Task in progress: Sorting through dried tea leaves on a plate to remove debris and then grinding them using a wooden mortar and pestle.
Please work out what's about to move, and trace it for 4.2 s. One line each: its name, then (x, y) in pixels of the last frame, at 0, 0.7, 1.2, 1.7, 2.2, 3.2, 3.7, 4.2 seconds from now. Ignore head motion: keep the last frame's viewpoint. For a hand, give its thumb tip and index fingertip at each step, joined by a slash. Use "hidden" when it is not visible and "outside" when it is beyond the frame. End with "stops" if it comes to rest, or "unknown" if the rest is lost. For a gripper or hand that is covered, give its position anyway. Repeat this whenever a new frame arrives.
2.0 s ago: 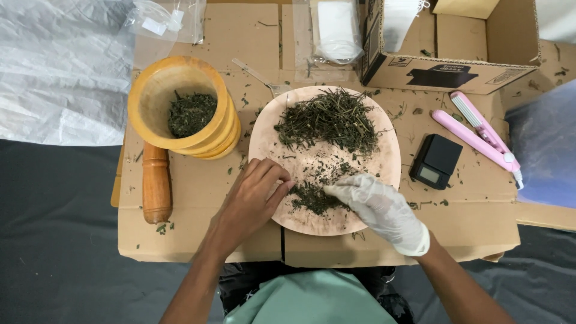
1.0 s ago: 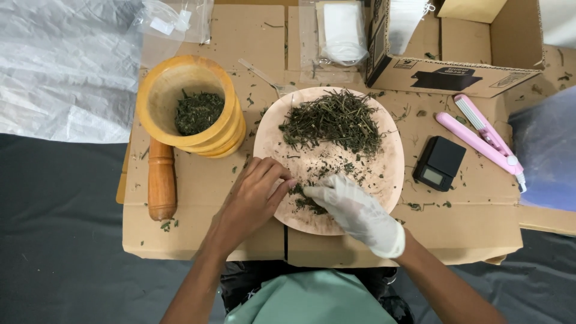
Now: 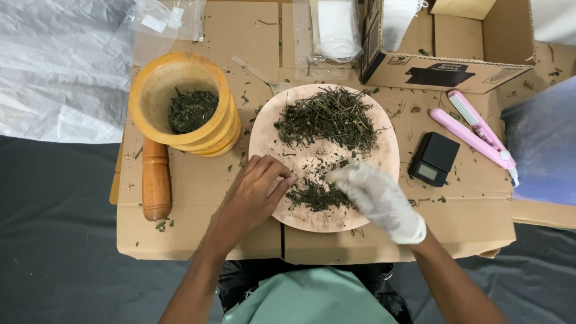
clear plastic spoon: (261, 76) (261, 76) (261, 76) (257, 75) (254, 73) (330, 156) (363, 169) (373, 174)
left hand: (291, 182)/(291, 181) (290, 180)/(290, 180) (287, 181)/(287, 179) (277, 177)/(281, 170) (271, 173)/(282, 164) (272, 168)/(282, 164) (278, 171)/(290, 167) (282, 174)/(295, 170)
right hand: (339, 171)/(331, 171) (312, 205)/(311, 201) (298, 116)/(302, 132) (184, 92)/(182, 75) (255, 83)/(258, 60) (341, 159)/(338, 156) (363, 173)/(365, 175) (366, 171)/(367, 165)

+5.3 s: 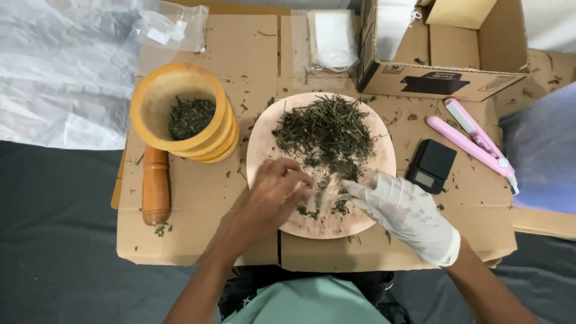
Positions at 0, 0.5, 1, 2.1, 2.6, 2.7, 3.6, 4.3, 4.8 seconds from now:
clear plastic spoon: (344, 187) (341, 173) (322, 195) (308, 161) (348, 180) (357, 200) (382, 160) (371, 164) (341, 148)
left hand: (311, 192)/(309, 184) (291, 181)/(292, 169) (283, 172)/(284, 156) (275, 168)/(276, 153) (282, 172)/(285, 155) (285, 173)/(288, 157) (290, 175)/(294, 158) (291, 175)/(293, 160) (285, 177)/(287, 162)
right hand: (366, 200)/(351, 184) (356, 190)/(374, 196) (347, 191)/(344, 189) (320, 182)/(309, 175) (368, 202)/(357, 182) (383, 207)/(352, 201) (404, 175)/(392, 165) (385, 193)/(375, 191) (353, 162)/(348, 150)

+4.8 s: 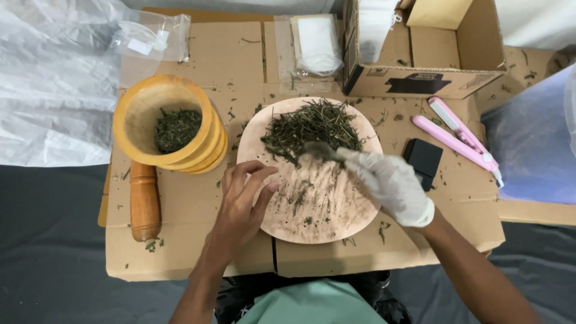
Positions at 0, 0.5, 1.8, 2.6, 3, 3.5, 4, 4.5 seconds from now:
clear plastic spoon: (331, 155) (319, 154) (340, 175) (343, 177) (355, 183) (379, 191) (353, 211) (369, 183)
right hand: (344, 168)/(339, 156) (331, 173)/(327, 175) (344, 186)/(347, 195) (343, 194)/(354, 205) (352, 199)/(366, 212) (398, 199)/(366, 185) (360, 221)/(362, 216) (362, 219)/(360, 216)

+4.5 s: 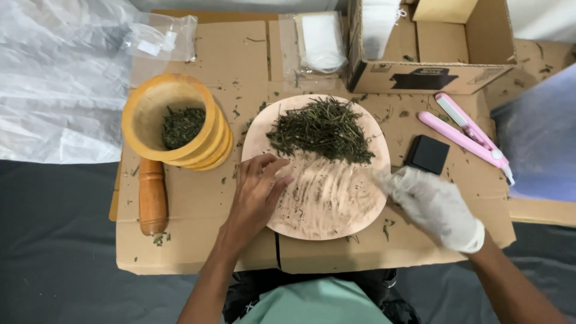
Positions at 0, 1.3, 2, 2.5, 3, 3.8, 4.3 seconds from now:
clear plastic spoon: (373, 178) (313, 167) (377, 182) (383, 163) (385, 144) (383, 138) (351, 148)
left hand: (290, 181)/(288, 163) (263, 170)/(270, 155) (284, 181)/(284, 148) stops
right hand: (366, 214)/(364, 212) (323, 181)/(323, 182) (382, 205)/(384, 209) (432, 179)/(394, 163) (429, 146)/(397, 138) (405, 147)/(384, 139) (365, 167)/(356, 155)

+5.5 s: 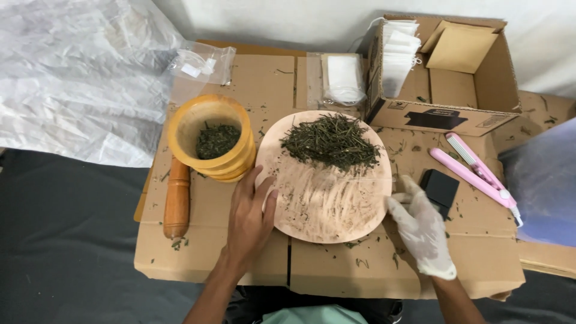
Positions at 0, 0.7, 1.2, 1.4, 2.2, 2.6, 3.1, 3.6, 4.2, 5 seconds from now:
pale pink plate: (323, 176) (323, 176) (323, 176) (323, 176) (304, 165) (271, 134) (263, 107) stops
yellow wooden mortar: (212, 138) (213, 138) (281, 149) (353, 167) (422, 176) (389, 177) (353, 179) (363, 192) stops
brown wooden pestle: (178, 193) (178, 193) (178, 193) (178, 193) (178, 193) (178, 193) (178, 193) (178, 193) (185, 161) (457, 132)
left hand: (274, 193)/(272, 178) (239, 163)/(159, 119) (288, 205)/(224, 128) (323, 218)/(295, 154) (341, 226)/(355, 199) (298, 191)/(304, 153) (284, 165)/(289, 136) (214, 154)/(205, 134) (195, 160)/(185, 127) (423, 176)/(412, 85)
right hand: (386, 199)/(404, 176) (234, 157)/(234, 101) (281, 193)/(296, 128) (331, 213)/(351, 149) (388, 219)/(429, 163) (354, 218)/(399, 156) (326, 219)/(363, 160) (315, 168)/(328, 126) (306, 174)/(311, 140) (516, 85)/(508, 70)

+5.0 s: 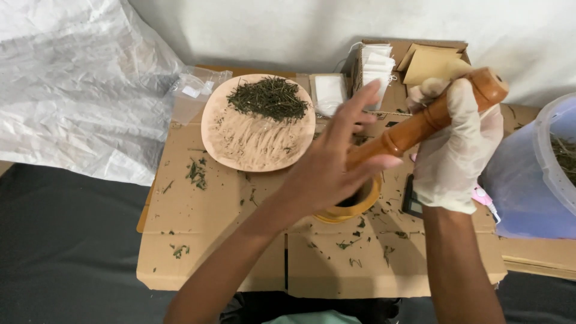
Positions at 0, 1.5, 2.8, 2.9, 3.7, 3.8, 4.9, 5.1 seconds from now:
brown wooden pestle: (416, 129) (356, 171) (361, 164) (365, 167) (380, 170) (362, 168) (383, 166) (360, 162)
left hand: (392, 166)/(379, 94) (361, 225)/(340, 125) (361, 220)/(343, 126) stops
right hand: (455, 90)/(451, 79) (330, 146)/(342, 164) (358, 131)/(360, 150) (367, 130)/(370, 149) (391, 139)/(385, 162) (377, 135)/(372, 159) (403, 122)/(392, 146) (352, 130)/(352, 147)

